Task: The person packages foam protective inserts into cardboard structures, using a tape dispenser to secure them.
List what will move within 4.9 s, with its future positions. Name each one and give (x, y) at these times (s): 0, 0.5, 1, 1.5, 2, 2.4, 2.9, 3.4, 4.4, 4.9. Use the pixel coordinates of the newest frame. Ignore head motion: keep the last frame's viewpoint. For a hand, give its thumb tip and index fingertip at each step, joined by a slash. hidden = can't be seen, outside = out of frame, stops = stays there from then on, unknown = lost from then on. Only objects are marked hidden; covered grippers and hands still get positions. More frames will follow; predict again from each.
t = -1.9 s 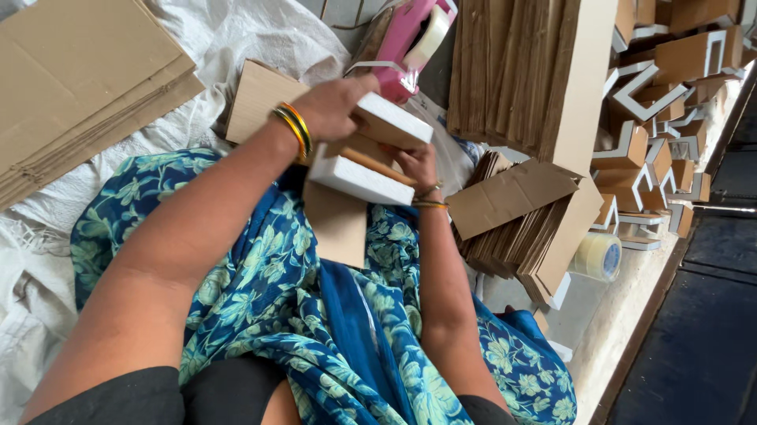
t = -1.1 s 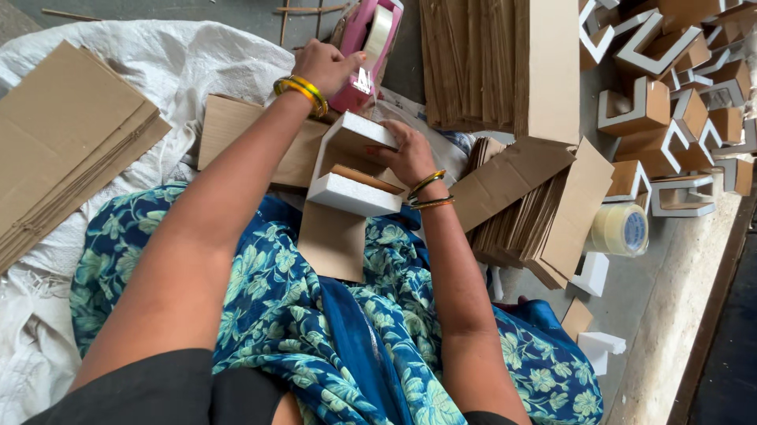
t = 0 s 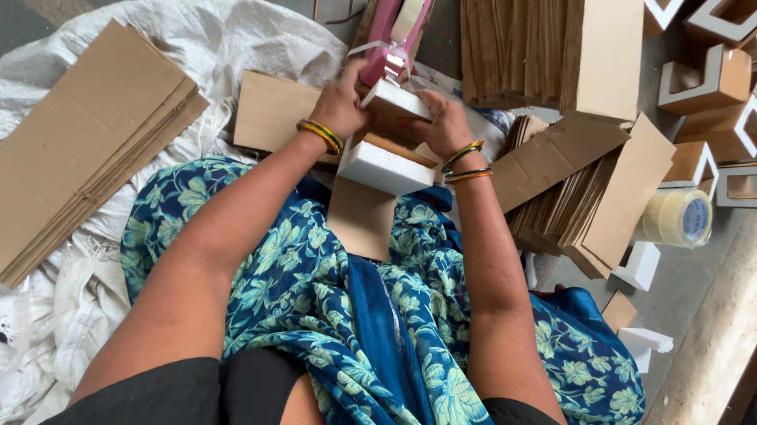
U-shaped foam insert with cardboard wrap: (388, 139) (386, 135) (383, 138) (396, 126) (392, 109) (371, 125) (376, 121) (384, 108) (378, 117) (374, 119)
left hand: (368, 113)/(362, 63) (402, 58)/(391, 68) (391, 85)/(379, 85) (364, 90)/(349, 85) (346, 66)/(348, 62) (356, 97)/(373, 45) (357, 93)/(374, 35) (351, 99)/(348, 71) (378, 105)/(343, 6) (375, 92)/(371, 65)
right hand: (411, 127)/(414, 97) (407, 122)/(414, 91) (400, 122)/(409, 93) (415, 110)/(425, 82) (422, 111)/(445, 94) (456, 130)/(454, 133) (394, 110)/(391, 96) (399, 106)/(401, 102) (400, 111)/(398, 108) (429, 83)/(431, 60)

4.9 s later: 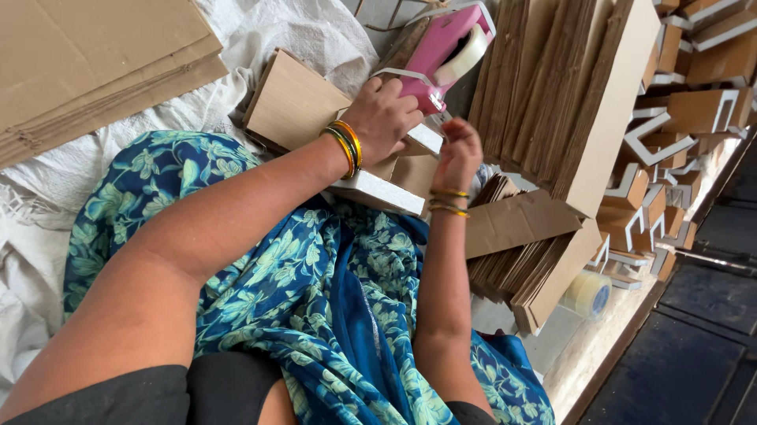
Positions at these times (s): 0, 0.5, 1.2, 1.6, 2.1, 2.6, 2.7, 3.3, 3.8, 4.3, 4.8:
U-shaped foam insert with cardboard wrap: (396, 169) (397, 168) (384, 174) (379, 182) (377, 180) (371, 182) (372, 182) (380, 185) (389, 177) (395, 175) (401, 173)
left hand: (403, 144)/(411, 121) (407, 146)/(410, 123) (403, 147)/(414, 123) (395, 163)/(399, 133) (395, 161)/(402, 130) (390, 166)/(404, 142) (390, 166)/(406, 141) (399, 166)/(420, 146) (424, 83)/(417, 71) (438, 112)/(435, 111) (406, 160)/(398, 117)
right hand: (437, 143)/(443, 123) (468, 128)/(467, 129) (412, 152)/(425, 149) (443, 117)/(430, 121) (418, 133)/(405, 132) (403, 159)/(404, 143) (406, 177)/(408, 147) (400, 177)/(405, 159) (411, 160)/(423, 141) (417, 158)/(428, 140) (420, 154)/(431, 137)

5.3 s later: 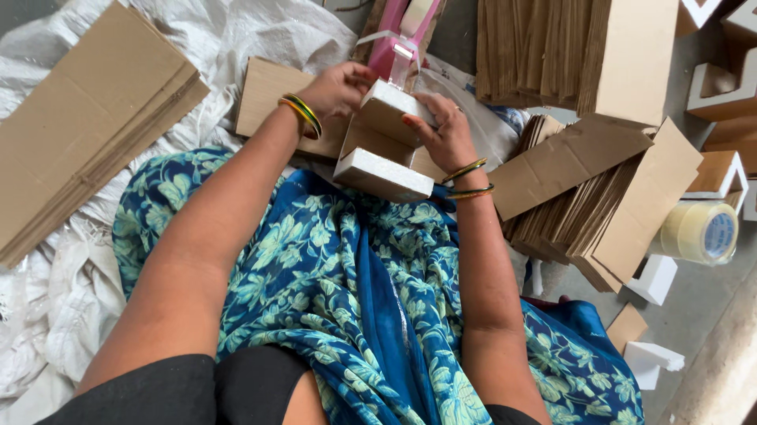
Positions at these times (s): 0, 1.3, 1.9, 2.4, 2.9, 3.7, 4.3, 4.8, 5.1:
U-shaped foam insert with cardboard wrap: (386, 142) (381, 155) (392, 143) (384, 122) (388, 127) (394, 128) (397, 128) (411, 127) (415, 127)
left hand: (365, 101)/(372, 70) (374, 94)/(366, 82) (386, 69)/(371, 30) (371, 175)/(387, 54) (387, 147)/(391, 69) (388, 153)/(393, 75) (391, 151)/(391, 71) stops
right hand: (405, 118)/(415, 97) (403, 142)/(414, 118) (409, 174)/(428, 160) (456, 166)/(464, 141) (416, 17)/(423, 34) (416, 128)/(417, 133) (408, 135)/(404, 140) (414, 123)/(407, 109) (412, 123)/(398, 108)

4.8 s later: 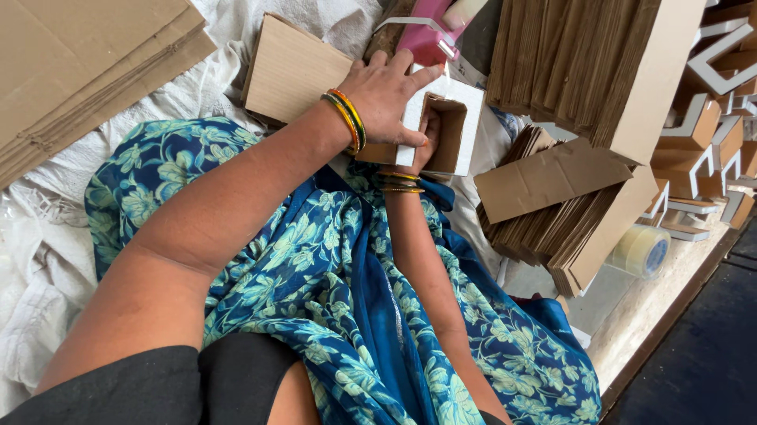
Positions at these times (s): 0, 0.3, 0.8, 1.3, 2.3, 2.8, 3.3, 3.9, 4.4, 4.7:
U-shaped foam insert with cardboard wrap: (428, 122) (430, 122) (417, 126) (444, 157) (408, 190) (416, 201) (410, 202) (451, 219) (466, 203) (463, 191)
left hand: (419, 145)/(439, 65) (418, 145)/(436, 64) (438, 100)/(432, 73) (424, 127)/(411, 110) (412, 163)/(417, 146) (427, 174)/(433, 157) (417, 178)/(438, 153) (453, 199)/(471, 190) (461, 198)/(486, 193) (458, 198)/(485, 188)
right hand: (423, 113)/(415, 96) (418, 113)/(403, 92) (406, 174)/(407, 150) (505, 95)/(493, 94) (442, 116)/(436, 122) (464, 126)/(458, 131) (428, 149)/(420, 148) (480, 170)/(460, 163) (516, 168)/(490, 168) (510, 163)/(490, 165)

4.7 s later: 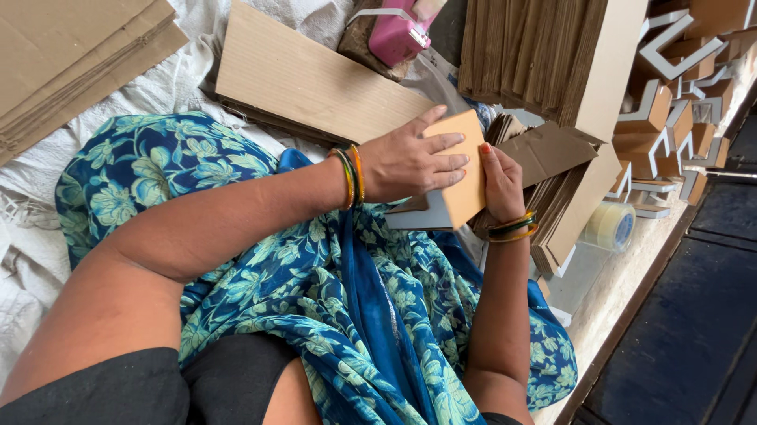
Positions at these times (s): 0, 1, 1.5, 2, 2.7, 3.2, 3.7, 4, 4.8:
U-shaped foam insert with cardboard wrap: (442, 175) (387, 171) hidden hidden hidden hidden hidden hidden hidden
white U-shaped foam insert: hidden hidden hidden hidden hidden hidden outside (413, 92) (372, 81)
long cardboard sheet: (322, 80) (322, 80) (322, 80) (322, 80) (322, 80) (322, 80) (322, 80) (322, 80) (301, 53)
left hand: (438, 180)/(463, 170) (363, 49)/(372, 42) (377, 39)/(383, 25) (139, 25)/(131, 3) outside outside outside (365, 65)/(408, 33) (290, 44)/outside
right hand: (487, 147)/(467, 150) (428, 166)/(434, 167) (532, 252)/(575, 180) (321, 293)/(306, 203) (196, 330)/(131, 235) (194, 306)/(143, 192) (389, 77)/outside (439, 120)/(453, 97) (393, 116)/(437, 84)

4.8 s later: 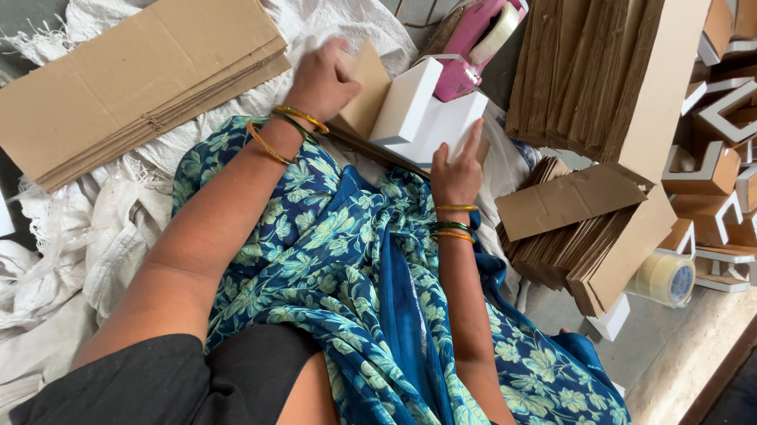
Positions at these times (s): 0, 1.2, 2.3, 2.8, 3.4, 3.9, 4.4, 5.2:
white U-shaped foam insert: (426, 116) (418, 123) (428, 121) (423, 134) (400, 138) stops
short creased cardboard strip: (568, 201) (568, 201) (542, 191) (541, 174) (473, 148) (475, 133) (472, 116) (457, 107)
left hand: (356, 85)/(347, 48) (411, 139)/(401, 77) (396, 170)/(424, 92) (385, 178)/(426, 93) (387, 179)/(433, 122) (398, 174)/(425, 121) (406, 165)/(421, 103) (394, 185)/(441, 112)
right hand: (444, 147)/(488, 118) (467, 151)/(443, 150) (508, 215)/(507, 214) (525, 232)/(537, 215) (474, 181)/(465, 169) (439, 225)/(438, 173) (459, 185)/(439, 151) (397, 154)/(392, 148)

